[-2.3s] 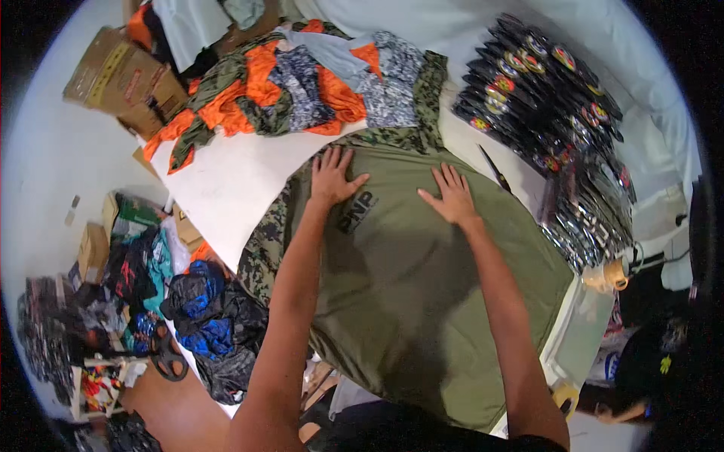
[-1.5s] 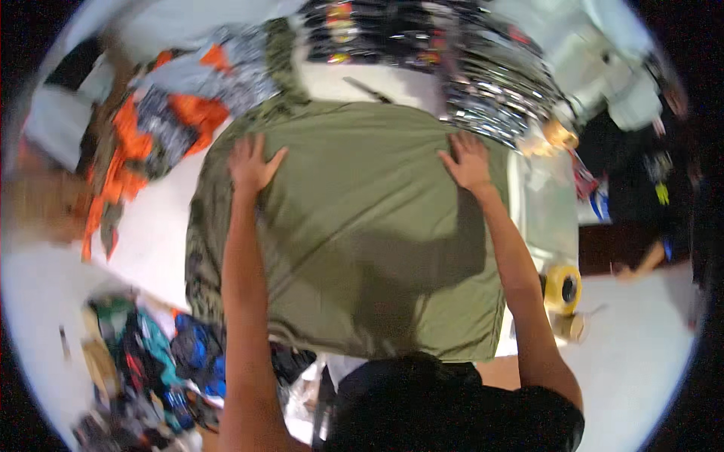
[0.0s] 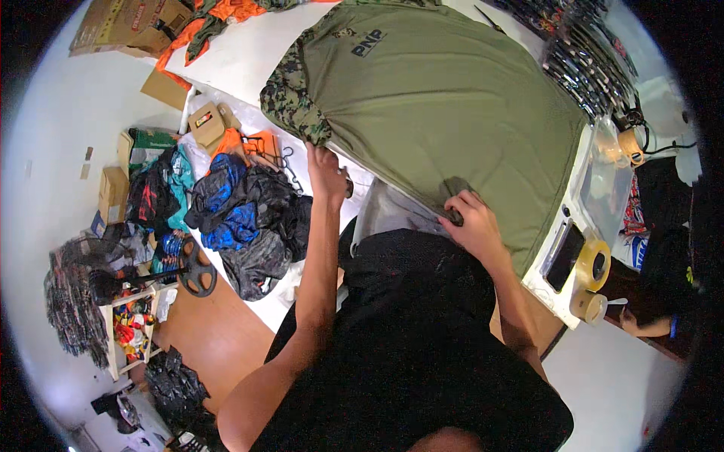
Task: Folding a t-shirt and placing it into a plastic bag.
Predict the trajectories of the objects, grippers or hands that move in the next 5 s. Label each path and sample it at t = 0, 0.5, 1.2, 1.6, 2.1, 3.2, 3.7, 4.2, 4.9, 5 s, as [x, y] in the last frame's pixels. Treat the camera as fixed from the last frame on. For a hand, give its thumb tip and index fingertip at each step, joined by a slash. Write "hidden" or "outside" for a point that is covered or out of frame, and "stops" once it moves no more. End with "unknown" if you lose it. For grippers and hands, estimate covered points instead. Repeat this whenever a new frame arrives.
olive green shirt with camouflage sleeves: [436, 119] [441, 113] [447, 87] [445, 80] [451, 77] [445, 85] [443, 80] [445, 71] [483, 99] [483, 101]
left hand: [306, 143]/[330, 139] [253, 118]/[244, 115] [307, 22]/[286, 23] [371, 71]/[355, 53] outside/[321, 3] [305, 110]/[306, 109] [321, 50]/[312, 38] [321, 21]/[316, 18] [404, 97]/[399, 73] unknown
right hand: [444, 221]/[452, 209] [460, 233]/[462, 222] [550, 208]/[552, 198] [523, 149]/[531, 136] [464, 150]/[480, 131] [465, 154]/[482, 135] [472, 133]/[475, 119] [508, 108]/[513, 104] [547, 167]/[561, 164] [545, 167]/[560, 163]

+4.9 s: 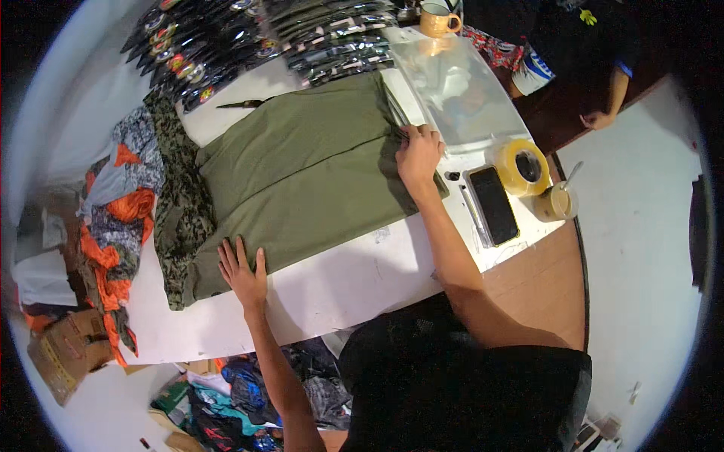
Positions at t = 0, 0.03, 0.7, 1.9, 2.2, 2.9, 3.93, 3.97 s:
olive green shirt with camouflage sleeves: [300, 181] [302, 178] [299, 182] [248, 215] [240, 216] [241, 217] [232, 233] [233, 233]
right hand: [402, 150]/[408, 131] [401, 152]/[407, 132] [377, 173]/[390, 146] [240, 267]/[228, 247] [251, 271]/[235, 247] [207, 292]/[197, 282] [180, 241]/[180, 232] [181, 239]/[179, 230]

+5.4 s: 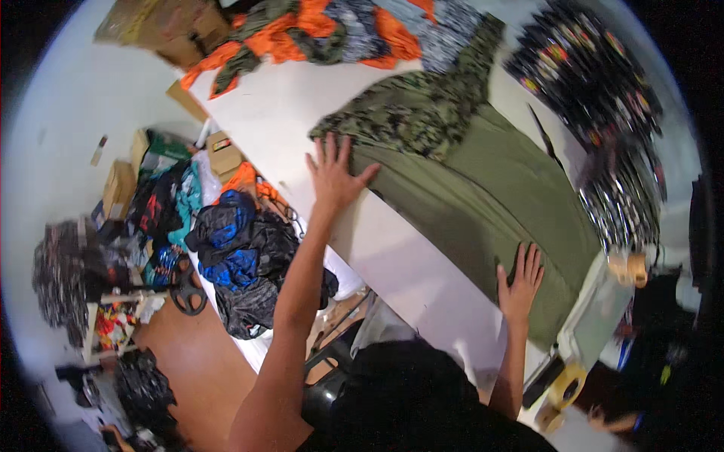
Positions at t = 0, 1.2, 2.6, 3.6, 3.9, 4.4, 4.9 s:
olive green shirt with camouflage sleeves: [464, 186] [474, 197] [477, 192] [499, 212] [481, 194] [495, 205] [487, 204]
left hand: [376, 168]/[345, 137] [392, 137]/[385, 120] [404, 144]/[383, 120] [386, 133]/[379, 109] [367, 121]/[373, 103] [361, 121]/[364, 113] [341, 127]/[354, 112]
right hand: [500, 267]/[524, 245] [469, 128]/[467, 113] [566, 120]/[557, 107] [564, 277]/[567, 282] [560, 264]/[560, 265] [597, 275]/[598, 274] [560, 273]/[563, 266]

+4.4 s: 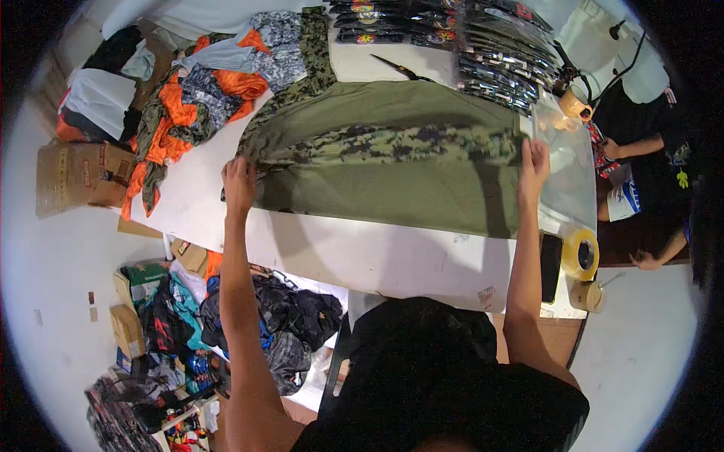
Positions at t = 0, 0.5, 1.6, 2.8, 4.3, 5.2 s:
olive green shirt with camouflage sleeves: [379, 155] [383, 158] [378, 160] [359, 161] [389, 161] [388, 154]
left hand: [250, 166]/[247, 160] [244, 179]/[245, 162] [250, 189]/[254, 168] [273, 196]/[275, 173] [323, 196]/[308, 173] [314, 133]/[306, 122]
right hand: [525, 141]/[528, 139] [497, 166]/[497, 158] [488, 204]/[484, 194] [411, 206]/[417, 183] [399, 196]/[417, 168] [451, 143]/[458, 129]

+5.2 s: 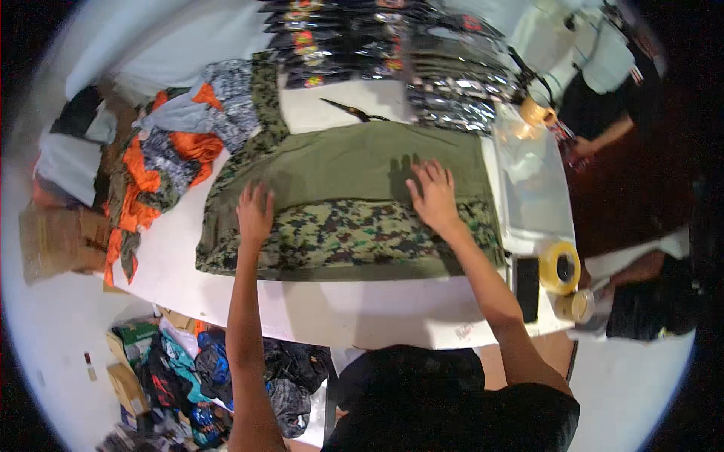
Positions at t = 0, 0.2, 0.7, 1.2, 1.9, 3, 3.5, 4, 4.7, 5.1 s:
olive green shirt with camouflage sleeves: [348, 206] [338, 206] [343, 210] [349, 216] [363, 229] [345, 235] [330, 242] [329, 239] [305, 254] [341, 238]
left hand: [272, 193]/[264, 182] [240, 167]/[235, 162] [236, 152]/[234, 153] [204, 164]/[206, 163] [276, 207]/[276, 185] [295, 227]/[276, 202] [259, 244]/[240, 228] [247, 245]/[236, 239] [231, 241]/[232, 237] [226, 252]/[228, 241]
right hand: [410, 184]/[416, 167] [384, 143]/[377, 130] [383, 135]/[389, 127] [441, 160]/[440, 147] [480, 230]/[480, 214] [403, 238]/[412, 210] [374, 195]/[378, 182] [286, 158]/[270, 150] [342, 290]/[335, 276] [328, 332]/[317, 307]

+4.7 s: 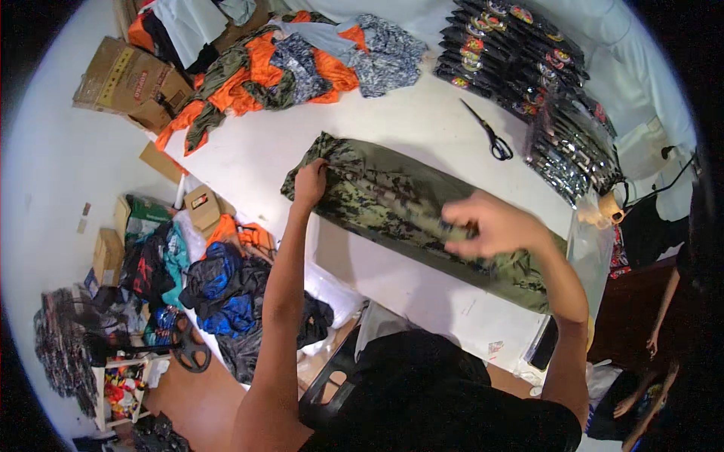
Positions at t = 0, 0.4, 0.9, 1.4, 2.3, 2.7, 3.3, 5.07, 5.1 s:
olive green shirt with camouflage sleeves: [413, 209] [428, 218] [419, 213] [414, 217] [424, 218] [430, 219] [440, 225] stops
left hand: [323, 168]/[324, 166] [312, 175]/[318, 166] [320, 143]/[332, 133] [310, 142]/[318, 140] [331, 152]/[324, 130] [313, 257]/[299, 255] [358, 209]/[370, 216] [413, 229]/[412, 219] [414, 231]/[413, 220]
right hand: [455, 249]/[456, 234] [404, 286]/[400, 261] [454, 219]/[469, 202] [477, 225]/[502, 208] [502, 240]/[529, 229] [416, 267]/[426, 246] [364, 267]/[396, 221] [531, 244]/[531, 237] [529, 247]/[531, 236]

